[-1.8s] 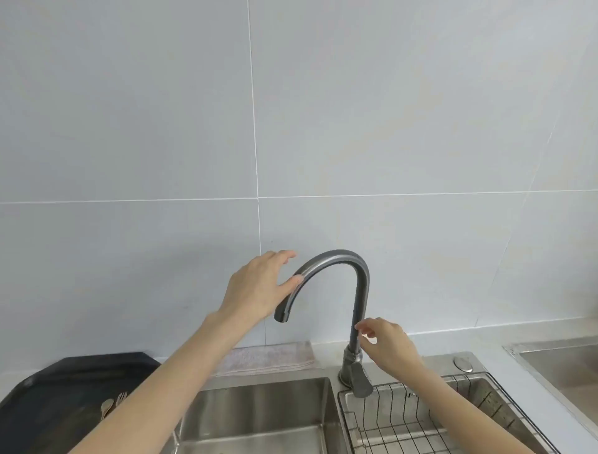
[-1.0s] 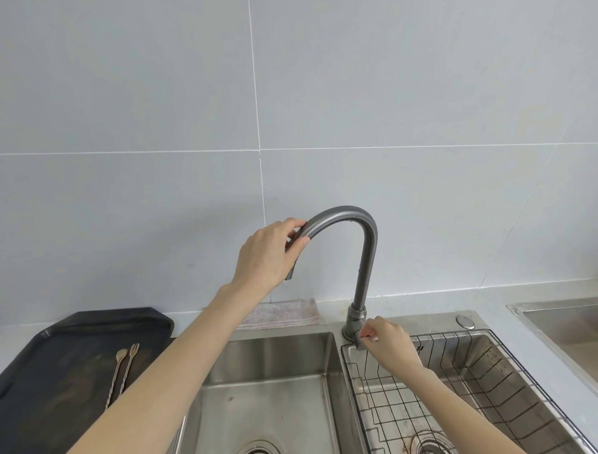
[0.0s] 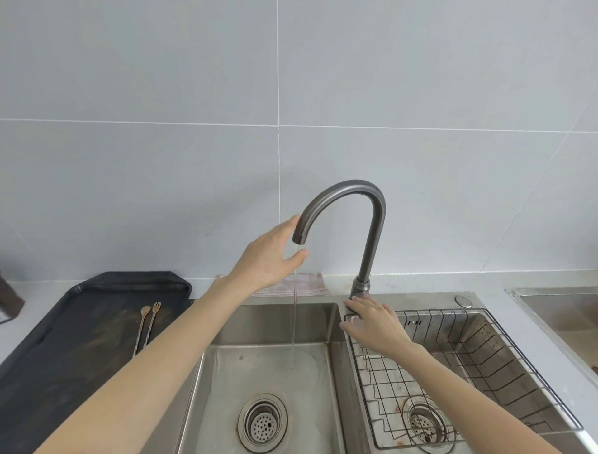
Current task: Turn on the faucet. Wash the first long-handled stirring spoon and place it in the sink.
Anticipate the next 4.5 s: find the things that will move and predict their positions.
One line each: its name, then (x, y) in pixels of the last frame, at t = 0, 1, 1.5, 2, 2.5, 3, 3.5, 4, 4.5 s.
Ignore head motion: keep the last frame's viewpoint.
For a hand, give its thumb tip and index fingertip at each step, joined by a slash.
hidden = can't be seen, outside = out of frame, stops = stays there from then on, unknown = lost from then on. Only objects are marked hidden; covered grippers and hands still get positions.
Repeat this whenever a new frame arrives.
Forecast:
long twisted metal stirring spoon with fork end: (150, 327) (150, 327) (150, 327) (67, 335) (88, 343) (209, 346) (249, 326) (257, 324) (266, 324)
left hand: (305, 247)/(297, 210) (152, 339)/(148, 322) (139, 371)/(133, 367) (133, 376)/(133, 376) (163, 362)/(166, 360) (234, 365)/(238, 364) (260, 360)/(263, 362) (268, 351)/(271, 355) (279, 332)/(285, 328)
right hand: (341, 319)/(343, 296) (190, 346)/(195, 336) (153, 361)/(153, 357) (140, 374)/(154, 360) (171, 347)/(172, 344) (260, 313)/(256, 309) (292, 273)/(287, 272) (296, 266)/(290, 266) (294, 310)/(291, 301)

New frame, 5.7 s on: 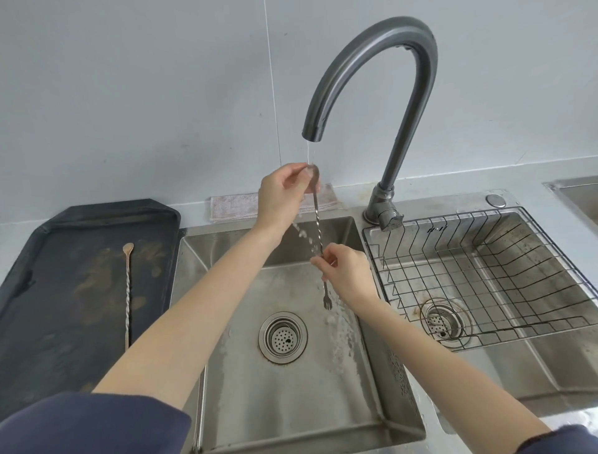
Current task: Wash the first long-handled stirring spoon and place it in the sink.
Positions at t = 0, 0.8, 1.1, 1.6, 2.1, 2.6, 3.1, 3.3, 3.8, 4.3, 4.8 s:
long twisted metal stirring spoon with fork end: (319, 234) (315, 231) (311, 220) (291, 189) (283, 192) (282, 239) (286, 308) (287, 323) (287, 331) (289, 320) (289, 320)
left hand: (308, 169)/(317, 171) (316, 205)/(322, 204) (312, 181)/(319, 182) (261, 164)/(271, 160) (245, 187)/(252, 187) (215, 238)/(222, 239) (230, 299)/(230, 299) (232, 312)/(234, 315) (232, 324)/(236, 322) (236, 309)/(230, 306) (200, 298)/(194, 278)
right hand: (313, 255)/(324, 266) (309, 230)/(309, 234) (311, 239)/(310, 246) (314, 208)/(312, 209) (317, 191)/(315, 188) (331, 235)/(326, 234) (331, 297)/(332, 297) (332, 310)/(332, 309) (335, 316)/(332, 315) (323, 314)/(316, 301) (254, 293)/(254, 272)

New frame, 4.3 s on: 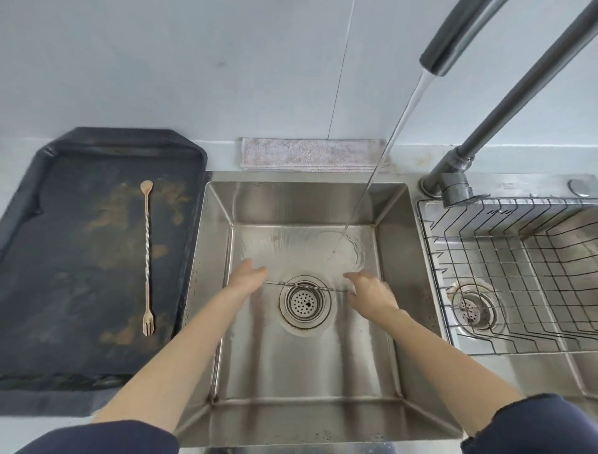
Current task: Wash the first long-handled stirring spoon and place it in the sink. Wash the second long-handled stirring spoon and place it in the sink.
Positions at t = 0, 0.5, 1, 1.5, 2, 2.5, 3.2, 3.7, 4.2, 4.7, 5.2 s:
long twisted metal stirring spoon with fork end: (148, 257) (148, 257) (148, 257) (150, 260) (176, 232) (273, 222) (336, 234) (330, 235) (343, 230) (374, 205) (374, 204)
left hand: (262, 270)/(253, 264) (229, 258)/(222, 234) (155, 268)/(138, 258) (152, 275)/(146, 274) (168, 250)/(170, 246) (260, 254)/(266, 250) (317, 268)/(325, 272) (312, 268)/(318, 273) (343, 243)/(357, 224) (398, 175)/(397, 181) (396, 133)/(400, 141)
right hand: (355, 288)/(346, 272) (290, 261)/(290, 236) (183, 251)/(181, 241) (158, 262)/(160, 257) (169, 233)/(171, 230) (285, 204)/(276, 201) (373, 160)/(365, 161) (382, 146)/(370, 136) (371, 191)/(349, 185) (361, 234)/(359, 257) (358, 236)/(365, 255)

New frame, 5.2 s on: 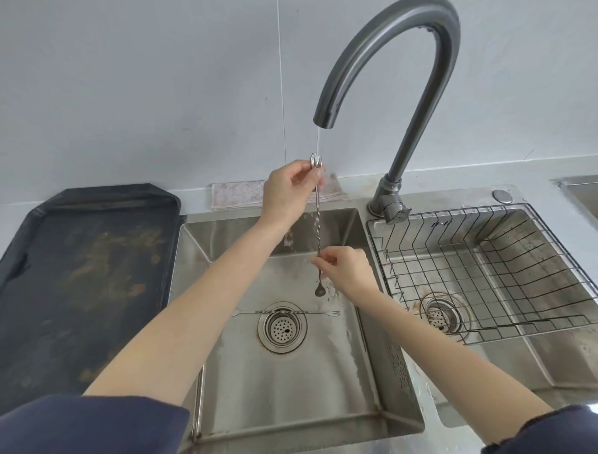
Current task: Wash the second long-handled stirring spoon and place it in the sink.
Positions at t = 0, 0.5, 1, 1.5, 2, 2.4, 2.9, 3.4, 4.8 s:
long twisted metal stirring spoon with fork end: (318, 226) (317, 213) (309, 199) (312, 201) (281, 177) (265, 209) (277, 276) (278, 320) (285, 331)
left hand: (320, 168)/(325, 173) (324, 181)/(331, 186) (317, 171)/(326, 170) (316, 167)/(322, 179) (253, 147)/(267, 146) (213, 189)/(214, 192) (223, 276)/(220, 278) (231, 337)/(233, 334) (273, 183)/(266, 166)
right hand: (313, 255)/(319, 271) (315, 243)/(318, 257) (305, 222)/(304, 231) (311, 208)/(304, 208) (307, 193)/(303, 192) (320, 220)/(316, 219) (325, 278)/(322, 279) (327, 305)/(326, 307) (379, 224)/(367, 211)

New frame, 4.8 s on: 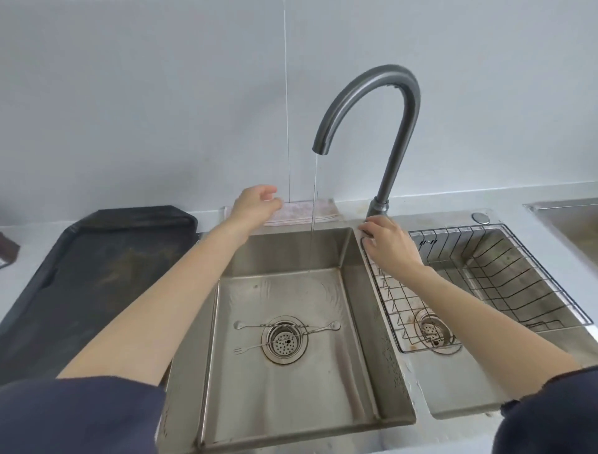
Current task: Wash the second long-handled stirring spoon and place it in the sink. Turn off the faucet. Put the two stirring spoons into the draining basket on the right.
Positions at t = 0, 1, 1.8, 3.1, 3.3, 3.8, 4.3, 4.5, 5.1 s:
long twisted metal stirring spoon with fork end: (288, 338) (288, 338) (288, 338) (287, 335) (288, 336) (287, 325) (302, 299) (323, 292) (423, 280)
left hand: (280, 199)/(274, 186) (333, 138)/(329, 134) (291, 212)/(286, 184) (266, 340)/(267, 335) (264, 338)/(267, 335) (259, 325)/(265, 324) (274, 293)/(280, 292) (295, 284)/(301, 283) (390, 274)/(388, 274)
right hand: (368, 235)/(358, 225) (384, 213)/(380, 214) (343, 236)/(338, 227) (314, 323)/(309, 323) (313, 322)/(309, 323) (316, 315)/(309, 314) (339, 289)/(334, 287) (363, 285)/(358, 283) (457, 275)/(445, 270)

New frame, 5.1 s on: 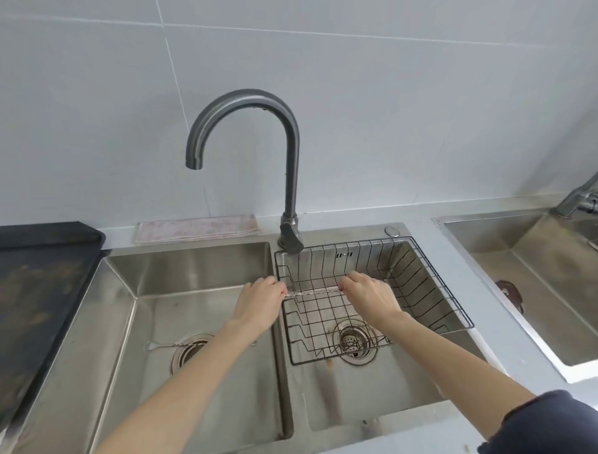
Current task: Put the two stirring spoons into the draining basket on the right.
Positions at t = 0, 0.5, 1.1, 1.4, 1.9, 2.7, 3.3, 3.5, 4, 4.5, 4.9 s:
long twisted metal stirring spoon with fork end: (196, 344) (196, 344) (196, 344) (196, 344) (196, 344) (196, 344) (196, 344) (196, 344) (200, 344) (200, 347) (195, 330)
long twisted metal stirring spoon with fork end: (314, 291) (353, 288) (351, 294) (350, 296) stops
left hand: (285, 286)/(288, 286) (325, 286)/(325, 286) (324, 293)/(324, 297) (325, 295)/(325, 298) (317, 281)/(316, 273) (190, 320)/(186, 289) (171, 334)/(171, 311) (172, 337)/(175, 319) (184, 344)/(188, 336) (182, 341)/(187, 341) (177, 325)/(179, 325)
right hand: (350, 284)/(342, 281) (381, 280)/(373, 278) (376, 289)/(370, 288) (375, 289)/(370, 289) (367, 285)/(360, 276) (239, 317)/(237, 284) (221, 331)/(221, 309) (225, 333)/(224, 318) (225, 338)/(227, 334) (227, 335)/(228, 334) (224, 320)/(222, 318)

